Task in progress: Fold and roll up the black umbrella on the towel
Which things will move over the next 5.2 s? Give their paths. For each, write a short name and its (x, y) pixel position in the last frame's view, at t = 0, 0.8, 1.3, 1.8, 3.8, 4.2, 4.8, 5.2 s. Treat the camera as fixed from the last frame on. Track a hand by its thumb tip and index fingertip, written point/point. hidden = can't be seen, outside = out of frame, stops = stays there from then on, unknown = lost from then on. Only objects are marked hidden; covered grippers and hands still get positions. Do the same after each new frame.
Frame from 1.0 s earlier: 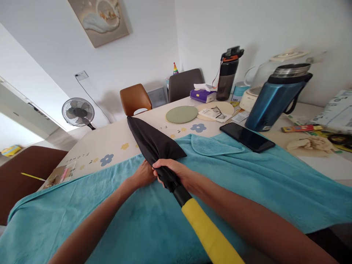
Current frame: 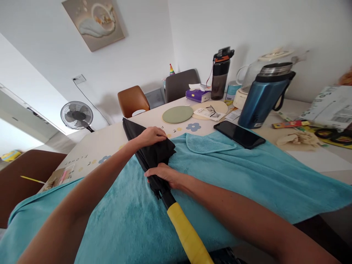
left hand: (165, 138)/(167, 140) (118, 173)/(121, 175) (113, 171)/(116, 175) (134, 170)/(126, 178) unknown

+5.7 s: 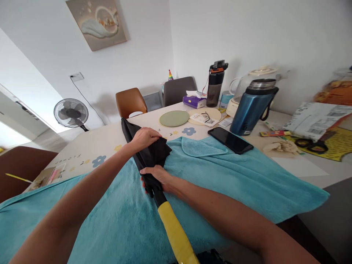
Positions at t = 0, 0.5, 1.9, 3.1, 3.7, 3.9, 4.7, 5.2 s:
left hand: (158, 137)/(162, 138) (115, 158)/(120, 158) unknown
right hand: (141, 172)/(142, 175) (143, 161)/(142, 172) (141, 168)/(138, 178) (142, 173)/(144, 175) (143, 163)/(145, 174) (142, 166)/(145, 175) (141, 168)/(142, 173) (140, 174)/(143, 177)

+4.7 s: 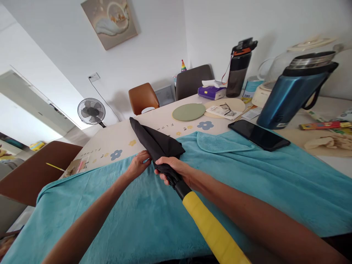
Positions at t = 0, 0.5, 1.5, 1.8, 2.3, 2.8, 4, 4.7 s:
left hand: (150, 159)/(152, 163) (151, 162)/(153, 167) (161, 140)/(167, 141) (130, 148)/(133, 148) (133, 170)/(141, 172) (132, 172)/(138, 175) (149, 141)/(146, 143) (151, 146)/(155, 145)
right hand: (156, 163)/(157, 168) (155, 169)/(157, 172) (155, 170)/(158, 172) (154, 172)/(159, 171) (154, 170)/(157, 173) (154, 169)/(159, 171) (154, 167)/(159, 171) (151, 170)/(152, 176)

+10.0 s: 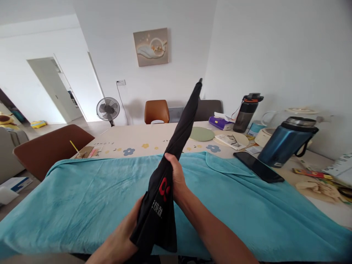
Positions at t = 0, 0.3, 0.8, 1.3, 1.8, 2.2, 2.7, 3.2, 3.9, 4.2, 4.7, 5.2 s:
black umbrella with yellow handle: (167, 176) (169, 178) (166, 176) (163, 182) (160, 184) (168, 185) (170, 183) (163, 184) (164, 180) (170, 177) (165, 187) (167, 185)
left hand: (150, 229)/(151, 195) (143, 233)/(151, 236) (157, 220)/(151, 212) (133, 200)/(131, 212) (138, 169)/(132, 178) (156, 179)/(155, 185) unknown
right hand: (167, 153)/(165, 161) (179, 143)/(172, 151) (170, 156)/(162, 164) (169, 160)/(171, 165) (162, 163)/(163, 168) (169, 162)/(164, 168) (174, 159)/(170, 164) (167, 163)/(160, 170) (171, 160)/(164, 164) (176, 160)/(170, 166) (169, 162)/(165, 167) (168, 161)/(168, 169)

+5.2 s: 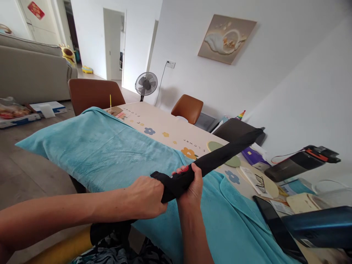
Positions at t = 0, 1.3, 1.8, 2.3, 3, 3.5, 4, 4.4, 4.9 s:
black umbrella with yellow handle: (179, 183) (181, 184) (180, 174) (178, 172) (171, 171) (169, 172) (158, 165) (158, 166) (155, 165)
left hand: (164, 199)/(159, 196) (166, 202)/(167, 210) (169, 192)/(172, 179) (166, 193)/(167, 184) (160, 193)/(164, 185) (157, 194)/(158, 179) (144, 177)/(151, 167) (143, 174)/(149, 165) (145, 171)/(149, 157)
right hand: (192, 162)/(187, 169) (195, 163)/(187, 165) (192, 165)/(178, 164) (200, 170)/(186, 164) (170, 202)/(160, 200) (177, 186)/(167, 183) (160, 170)/(153, 166) (155, 164)/(150, 165) (152, 161)/(150, 165)

